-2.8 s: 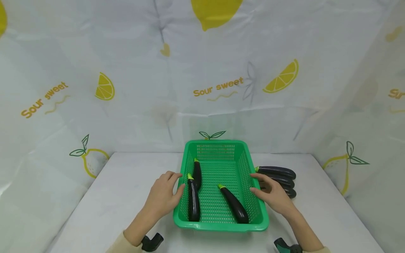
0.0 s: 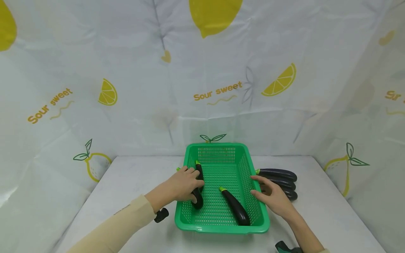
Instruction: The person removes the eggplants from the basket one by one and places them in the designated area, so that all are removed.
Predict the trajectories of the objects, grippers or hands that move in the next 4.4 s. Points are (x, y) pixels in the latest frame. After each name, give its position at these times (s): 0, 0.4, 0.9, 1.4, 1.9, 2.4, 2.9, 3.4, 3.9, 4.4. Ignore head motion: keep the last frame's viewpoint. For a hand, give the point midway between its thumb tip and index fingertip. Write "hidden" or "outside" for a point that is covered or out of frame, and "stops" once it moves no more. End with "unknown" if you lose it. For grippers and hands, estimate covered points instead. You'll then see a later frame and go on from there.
dark purple eggplant: (192, 190) (188, 180) (172, 171) (160, 167) (157, 172) (160, 175) stops
left hand: (204, 196) (199, 185) (184, 175) (170, 169) (167, 173) (171, 175) (172, 176) (176, 171) (193, 172) (214, 178)

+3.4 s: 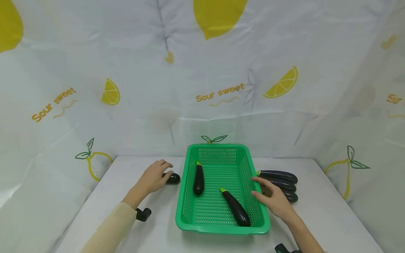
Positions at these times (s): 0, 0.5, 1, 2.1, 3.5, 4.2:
dark purple eggplant: (236, 207) (236, 207) (236, 207) (236, 207) (235, 209) (225, 199)
left hand: (177, 171) (194, 172) (215, 178) (242, 194) (247, 218) (240, 204)

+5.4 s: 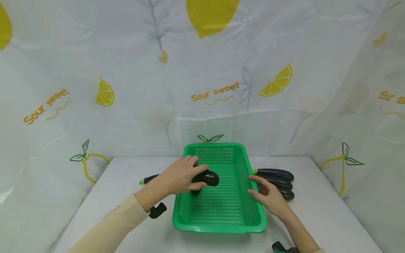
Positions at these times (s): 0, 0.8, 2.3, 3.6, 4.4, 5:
dark purple eggplant: (197, 176) (167, 168) (157, 184) (156, 190) stops
left hand: (211, 179) (180, 170) (169, 186) (174, 177) (200, 175) (211, 178)

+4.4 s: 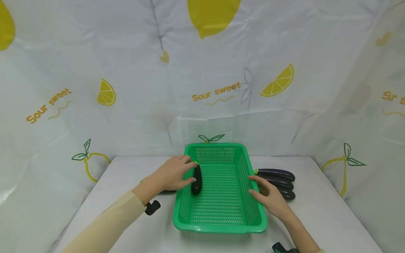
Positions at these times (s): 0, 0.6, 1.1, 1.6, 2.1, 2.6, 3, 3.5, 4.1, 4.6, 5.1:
dark purple eggplant: (197, 178) (197, 178) (197, 178) (197, 178) (197, 178) (197, 178) (201, 177) (205, 177) (209, 179) (212, 185) (212, 184)
left hand: (200, 174) (212, 178) (211, 177) (215, 169) (214, 175) (214, 180) (217, 184) (216, 189) (225, 188) (232, 194) (234, 193)

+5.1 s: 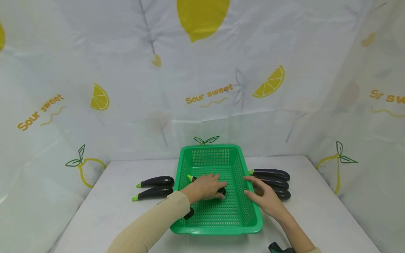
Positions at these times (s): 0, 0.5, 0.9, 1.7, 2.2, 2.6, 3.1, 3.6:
dark purple eggplant: (208, 186) (205, 181) (204, 177) (176, 171) (157, 172) (151, 177) (149, 187) (150, 199)
left hand: (230, 194) (229, 187) (227, 184) (199, 175) (180, 175) (172, 179) (170, 188) (173, 200)

